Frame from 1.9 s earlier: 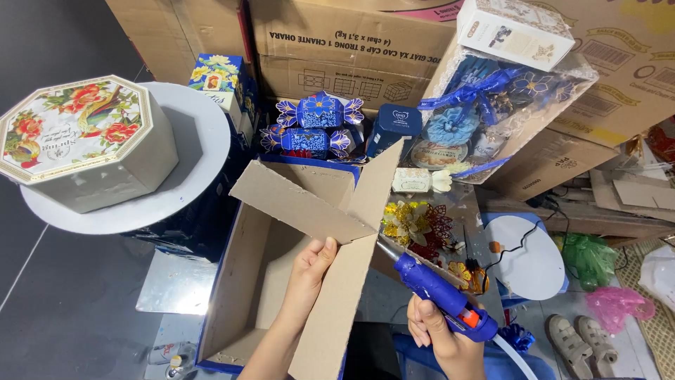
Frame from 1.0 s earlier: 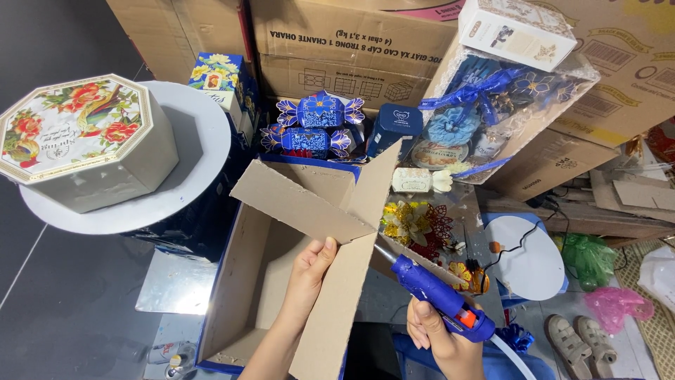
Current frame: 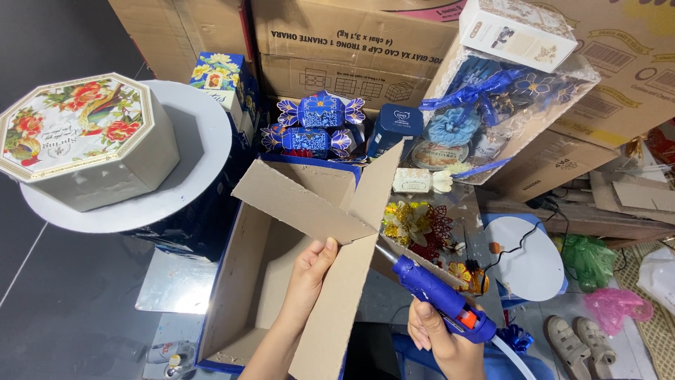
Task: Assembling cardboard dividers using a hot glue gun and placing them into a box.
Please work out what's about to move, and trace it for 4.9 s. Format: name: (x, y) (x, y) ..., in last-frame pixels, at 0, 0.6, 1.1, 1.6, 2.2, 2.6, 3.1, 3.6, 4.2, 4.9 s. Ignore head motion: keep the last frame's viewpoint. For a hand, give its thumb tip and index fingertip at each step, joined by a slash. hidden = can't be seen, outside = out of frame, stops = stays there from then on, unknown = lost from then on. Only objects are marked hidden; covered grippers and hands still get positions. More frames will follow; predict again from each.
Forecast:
blue hot glue gun: (436, 293) (443, 297) (434, 298) (437, 297) (433, 302) (431, 302) (434, 300) (432, 305) (429, 310) (431, 315)
left hand: (333, 240)/(339, 253) (332, 240)/(332, 257) (332, 239)/(338, 252) (332, 239)/(337, 253) (332, 240)/(334, 257) (331, 239)/(331, 257) (330, 236)/(334, 252) (330, 237)/(345, 237) (329, 240)/(339, 247) (328, 237)/(338, 246)
right hand: (423, 303)/(428, 324) (433, 306)/(432, 304) (422, 309)/(432, 315) (428, 308)/(443, 298) (424, 317)/(451, 302) (423, 316)/(452, 300) (424, 314)/(454, 301) (420, 323)/(452, 306) (419, 326)/(448, 312) (409, 324)/(426, 333)

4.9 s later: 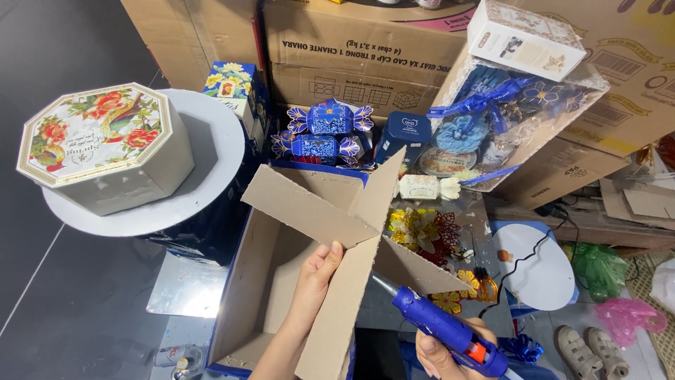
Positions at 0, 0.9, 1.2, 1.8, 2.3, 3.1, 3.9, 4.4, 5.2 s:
cross-shaped cardboard divider: (359, 239) (355, 241) (356, 239) (356, 239) (356, 238) (357, 225) (360, 228) stops
blue hot glue gun: (441, 323) (432, 325) (431, 323) (437, 331) (431, 329) (427, 313) (424, 312) (423, 314) (425, 317)
left hand: (338, 244)/(348, 252) (334, 248)/(343, 259) (334, 245)/(337, 262) (336, 245)/(340, 261) (335, 244)/(340, 259) (338, 229)/(335, 252) (341, 234)/(338, 255) stops
right hand: (420, 332)/(437, 341) (418, 339)/(451, 322) (418, 339)/(451, 321) (421, 339)/(455, 336) (416, 342)/(452, 328) (404, 317)/(413, 353) (403, 321)/(420, 334) (401, 323)/(422, 335) (404, 326)/(423, 337)

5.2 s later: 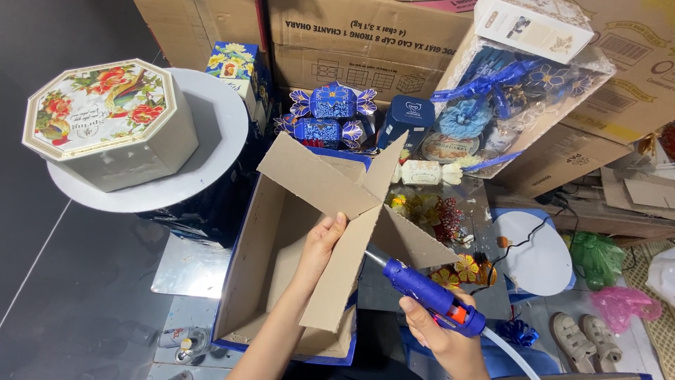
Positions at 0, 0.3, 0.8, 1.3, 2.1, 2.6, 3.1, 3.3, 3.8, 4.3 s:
right hand: (404, 301)/(422, 311) (403, 302)/(422, 309) (404, 305)/(422, 309) (404, 310)/(397, 301) (394, 299)/(383, 304) (397, 321)/(439, 299) (395, 320)/(434, 301) (394, 318)/(434, 302) (394, 325)/(425, 299) (398, 329)/(401, 309)

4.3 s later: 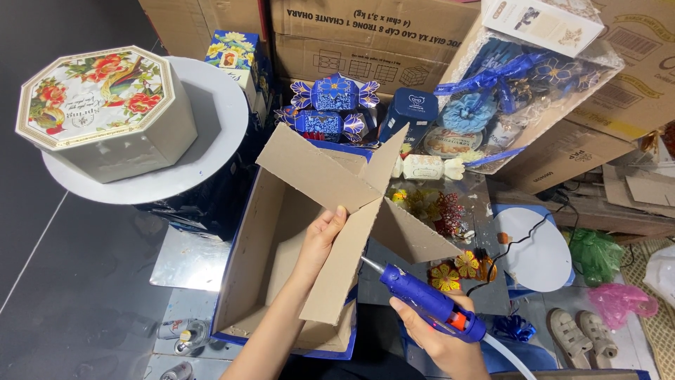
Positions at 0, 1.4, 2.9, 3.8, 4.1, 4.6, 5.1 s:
cross-shaped cardboard divider: (362, 204) (361, 203) (364, 203) (364, 204) (362, 202) (327, 212) (368, 256)
blue hot glue gun: (424, 297) (424, 302) (428, 309) (445, 303) (541, 274) (531, 252) (507, 272)
left hand: (343, 208)/(344, 225) (342, 207)/(341, 226) (345, 206)/(344, 225) (345, 208)/(348, 222) (332, 211)/(343, 201) (332, 240)/(308, 238) (330, 275)/(324, 281)
right hand: (399, 324)/(402, 304) (397, 317)/(422, 301) (395, 322)/(415, 330) (409, 317)/(416, 331) (517, 294)/(497, 285) (496, 266)/(492, 255) (441, 231)/(424, 201)

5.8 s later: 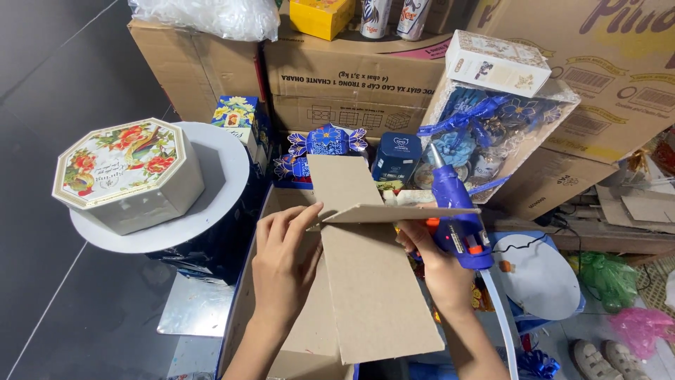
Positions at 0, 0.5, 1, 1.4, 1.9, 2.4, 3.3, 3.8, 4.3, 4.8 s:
cross-shaped cardboard divider: (356, 220) (363, 243) (332, 240) (327, 259) (302, 244) (299, 243) stops
blue hot glue gun: (458, 211) (436, 244) (465, 266) (473, 295) (470, 302) (458, 301) (461, 302) (463, 304) (460, 304) (458, 301)
left hand: (316, 239)/(318, 206) (315, 235)/(338, 216) (305, 230)/(314, 237) (315, 249)/(311, 251) (285, 242)/(295, 247) (282, 242)/(291, 241) (281, 243)/(289, 238) (280, 243)/(287, 237) stops
right hand: (405, 224)/(404, 231) (410, 235)/(400, 235) (487, 284)/(415, 253) (463, 317)/(439, 303) (448, 305)/(457, 339) (433, 309)/(429, 305) (436, 310)/(443, 331) (436, 315)/(434, 307) (444, 313)/(465, 308) (433, 310)/(439, 318)

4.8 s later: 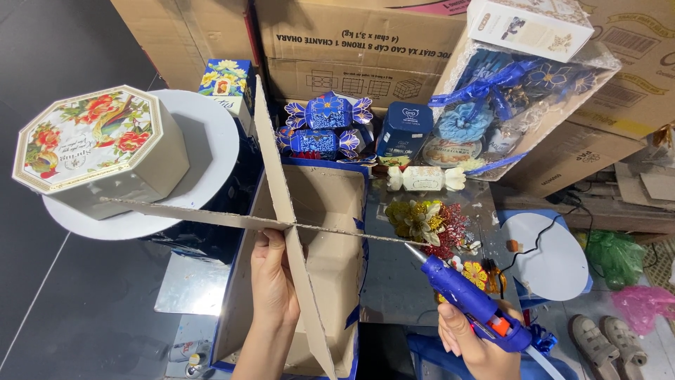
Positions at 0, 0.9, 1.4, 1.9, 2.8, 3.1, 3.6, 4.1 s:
cross-shaped cardboard divider: (289, 225) (288, 224) (285, 225) (284, 224) (275, 222) stops
left hand: (272, 230)/(279, 218) (271, 230)/(277, 217) (269, 229)/(276, 221) (268, 228)/(276, 224) (260, 228)/(265, 221) stops
right hand: (439, 306)/(444, 312) (448, 305)/(475, 294) (443, 303)/(451, 320) (444, 303)/(452, 317) (440, 298)/(453, 317) (442, 296)/(443, 291) (442, 297)/(449, 308) (438, 300)/(438, 294)

